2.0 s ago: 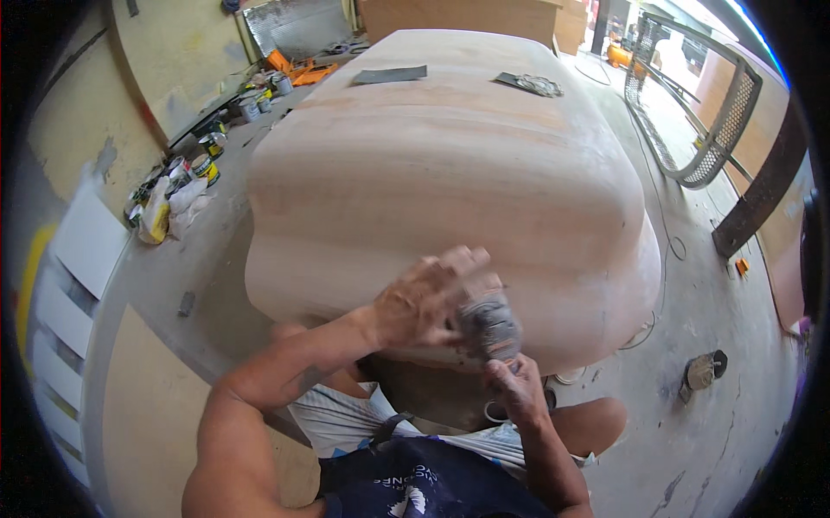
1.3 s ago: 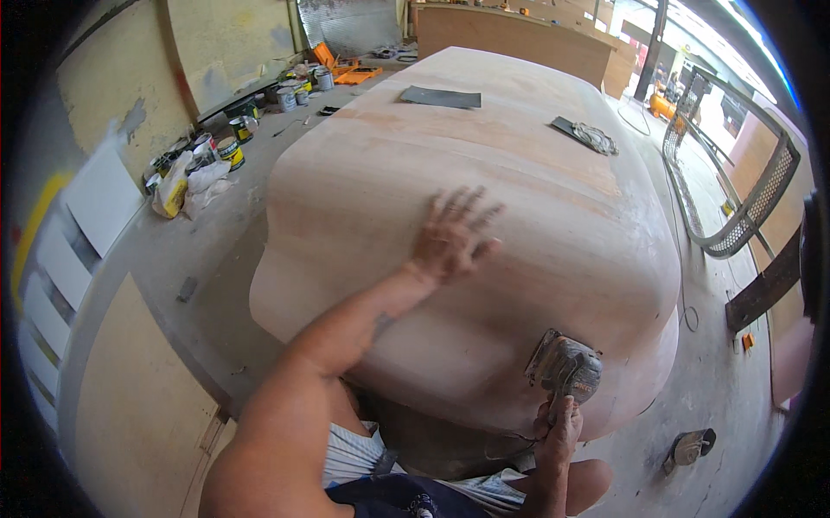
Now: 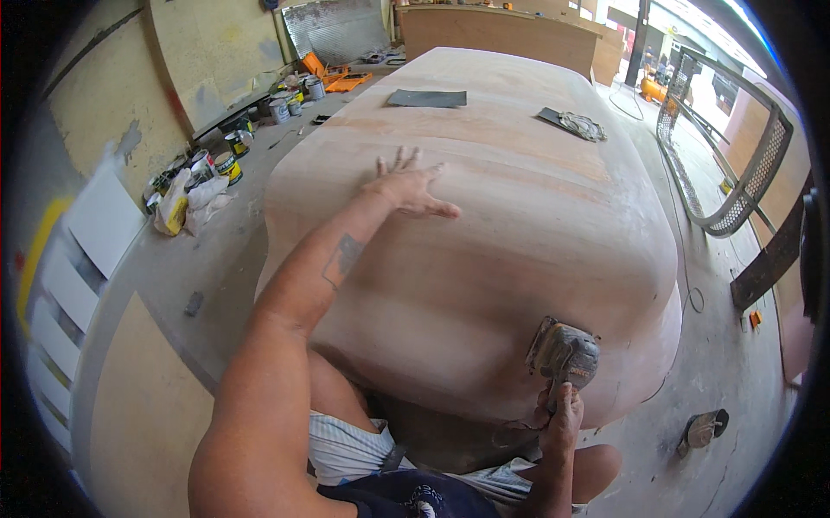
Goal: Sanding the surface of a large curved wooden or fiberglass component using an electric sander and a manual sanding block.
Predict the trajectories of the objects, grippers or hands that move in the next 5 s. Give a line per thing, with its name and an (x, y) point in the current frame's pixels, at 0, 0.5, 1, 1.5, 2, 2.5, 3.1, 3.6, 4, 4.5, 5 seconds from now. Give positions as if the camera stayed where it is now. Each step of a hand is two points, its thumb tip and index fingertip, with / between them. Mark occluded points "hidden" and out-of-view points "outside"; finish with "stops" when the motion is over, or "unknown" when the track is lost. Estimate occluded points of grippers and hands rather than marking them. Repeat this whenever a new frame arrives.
left hand: (458, 222)/(441, 162) (354, 218)/(330, 164) (379, 224)/(333, 218) (440, 353)/(445, 306) (396, 380)/(394, 310) (395, 382)/(395, 314) (377, 362)/(394, 315) (377, 354)/(374, 300) (381, 349)/(354, 293) (373, 331)/(356, 293) (361, 308)/(332, 280)
right hand: (571, 382)/(553, 391) (565, 376)/(545, 388) (570, 376)/(554, 386) (573, 377)/(557, 387) (567, 383)/(554, 387) (572, 385)/(565, 379) stops

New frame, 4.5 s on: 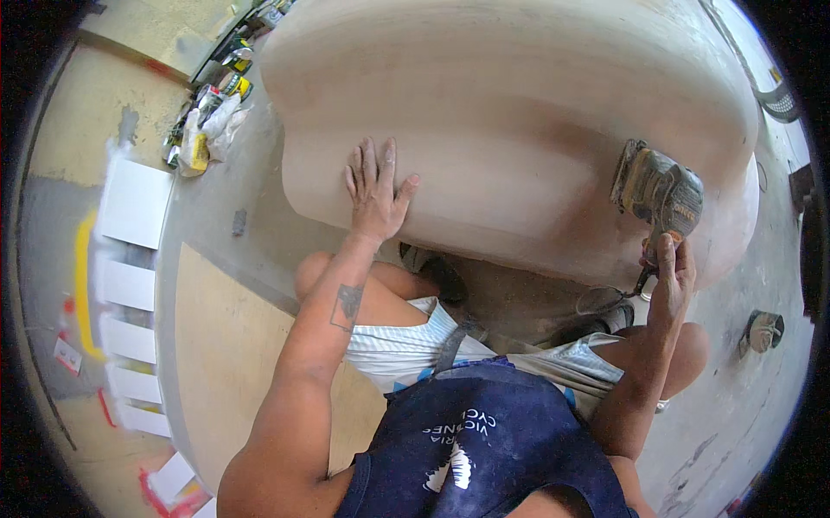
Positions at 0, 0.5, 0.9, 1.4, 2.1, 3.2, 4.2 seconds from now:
left hand: (418, 181)/(388, 141) (398, 157)/(359, 136) (395, 155)/(357, 128) (397, 154)/(362, 129) (401, 159)/(370, 131) (408, 159)/(375, 131) (394, 160)/(366, 131)
right hand: (668, 234)/(658, 228) (665, 235)/(656, 233) (663, 237)/(655, 229) (662, 235)/(657, 226) (660, 232)/(653, 223) (660, 238)/(654, 229) (636, 223)/(696, 208)

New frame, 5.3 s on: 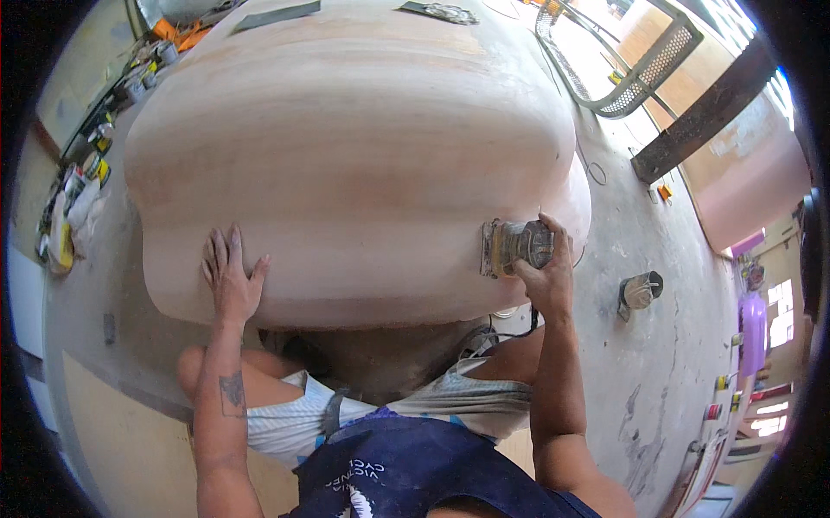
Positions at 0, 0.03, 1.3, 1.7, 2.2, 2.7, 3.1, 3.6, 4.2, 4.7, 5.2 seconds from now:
orange and grey electric palm sander: (516, 246) (515, 246) (527, 248) (530, 242) (513, 254) (520, 247) (529, 253) (533, 260) (536, 259) (519, 269) (393, 245)
dark sandpaper sheet: (418, 8) (418, 8) (418, 8) (418, 8) (419, 9) outside outside (545, 206) (608, 260) (613, 282) (569, 251)
crumpled grey rag: (450, 13) (450, 13) (450, 13) (450, 13) (447, 12) (426, 0) (402, 25) stops
left hand: (260, 261)/(229, 228) (260, 261)/(228, 229) (338, 40)/(309, 61) (409, 30)/(392, 20) (396, 10)/(389, 3) outside outside (497, 184)/(496, 168) (552, 284)/(538, 221) (537, 309)/(540, 260) (421, 293)/(402, 245)
right hand: (522, 264)/(543, 218) (519, 265)/(541, 219) (506, 265)/(540, 230) (514, 270)/(542, 236) (513, 283)/(528, 234) (502, 278)/(526, 237) (512, 264)/(535, 232) (606, 229)/(575, 207) (611, 290)/(619, 268) (615, 312)/(625, 297) (571, 283)/(579, 265)

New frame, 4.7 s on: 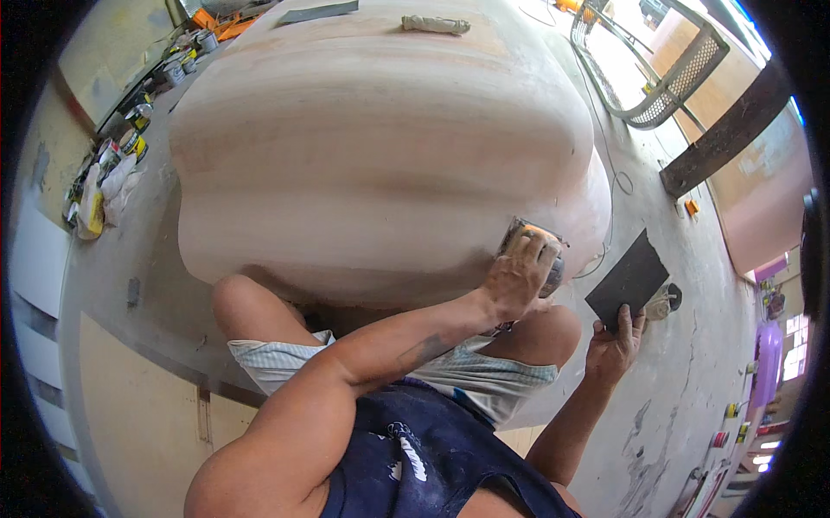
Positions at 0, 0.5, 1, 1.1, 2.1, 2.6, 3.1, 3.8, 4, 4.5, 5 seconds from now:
orange and grey electric palm sander: (534, 256) (417, 219) (414, 240) (412, 241) (411, 245) (408, 242) (409, 243) stops
dark sandpaper sheet: (628, 281) (583, 243) (467, 160) (441, 162) (413, 165) (414, 185) (413, 191) (418, 185) (418, 183) (414, 178) (415, 171)
left hand: (550, 298)/(555, 250) (439, 268)/(424, 218) (433, 286)/(405, 244) (432, 285)/(386, 240) (385, 199)/(376, 201) (378, 199)/(370, 198) (376, 199)/(370, 200) (385, 201)/(377, 198) (400, 207)/(398, 197) stops
right hand: (626, 309)/(637, 296) (583, 273)/(593, 257) (477, 192)/(480, 182) (459, 191)/(461, 186) (447, 202)/(447, 199) (454, 196)/(449, 194) (459, 197)/(452, 194) (437, 204)/(439, 206) (442, 202)/(441, 204) (452, 197)/(447, 200) (429, 197)/(425, 195)

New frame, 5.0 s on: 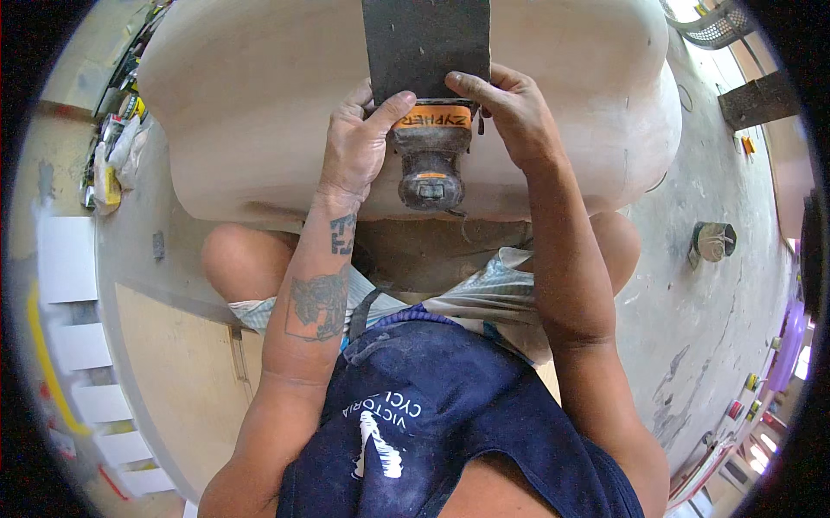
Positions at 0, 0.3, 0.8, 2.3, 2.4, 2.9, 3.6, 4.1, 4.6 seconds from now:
orange and grey electric palm sander: (432, 149) (431, 152) (431, 156) (435, 158) (438, 156) (446, 157) (449, 160) (437, 159) (434, 165)
dark sandpaper sheet: (427, 47) (431, 42) (424, 44) (439, 55) (450, 51) (476, 51) (459, 53) (448, 52) (432, 70)
left hand: (408, 93)/(412, 78) (409, 89)/(413, 76) (406, 94)/(410, 77) (401, 108)/(401, 84) (390, 124)/(391, 88) (411, 148)/(422, 116) (406, 151)/(407, 120) (398, 140)/(414, 100) (394, 148)/(375, 88)
right hand: (451, 78)/(447, 79) (450, 83)/(449, 82) (449, 86)/(447, 87) (446, 102)/(439, 97) (454, 98)/(447, 91) (479, 99)/(475, 89) (463, 96)/(460, 97) (452, 96)/(446, 93) (445, 92)/(438, 92)

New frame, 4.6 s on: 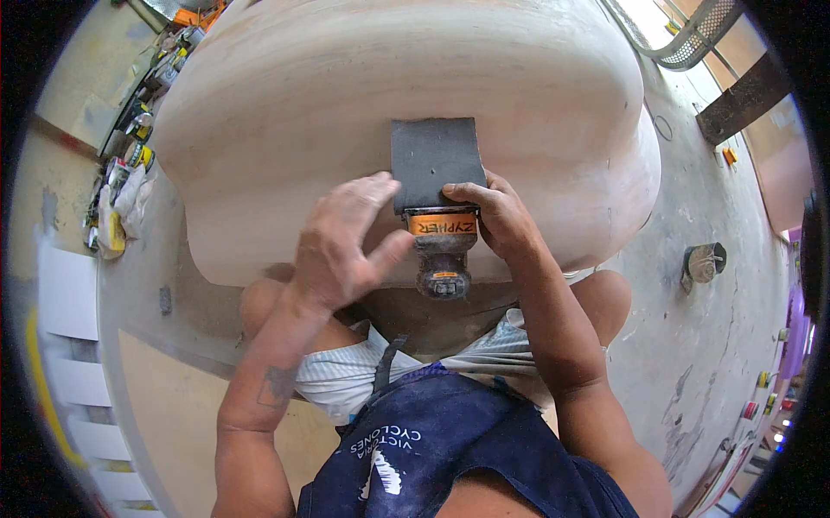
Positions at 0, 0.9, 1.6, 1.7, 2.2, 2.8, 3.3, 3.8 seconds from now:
orange and grey electric palm sander: (442, 247) (432, 265) (449, 195) (448, 196) (443, 214) (440, 215) (442, 223) (435, 222)
dark sandpaper sheet: (437, 161) (441, 225) (437, 152) (437, 153) (439, 175) (427, 171) (438, 162) (436, 161)
left hand: (411, 239)/(392, 185) (454, 277)/(425, 222) (456, 218)/(431, 165) (453, 218)/(431, 169) (445, 237)/(423, 179) (453, 216)/(416, 151) (422, 163)/(419, 162) (418, 158)/(415, 147)
right hand: (450, 183)/(442, 179) (457, 281)/(410, 282) (433, 255)/(476, 219) (432, 257)/(472, 221) (467, 368)/(465, 346) (454, 175)/(450, 164) (452, 158)/(461, 136) (431, 159)/(438, 144)

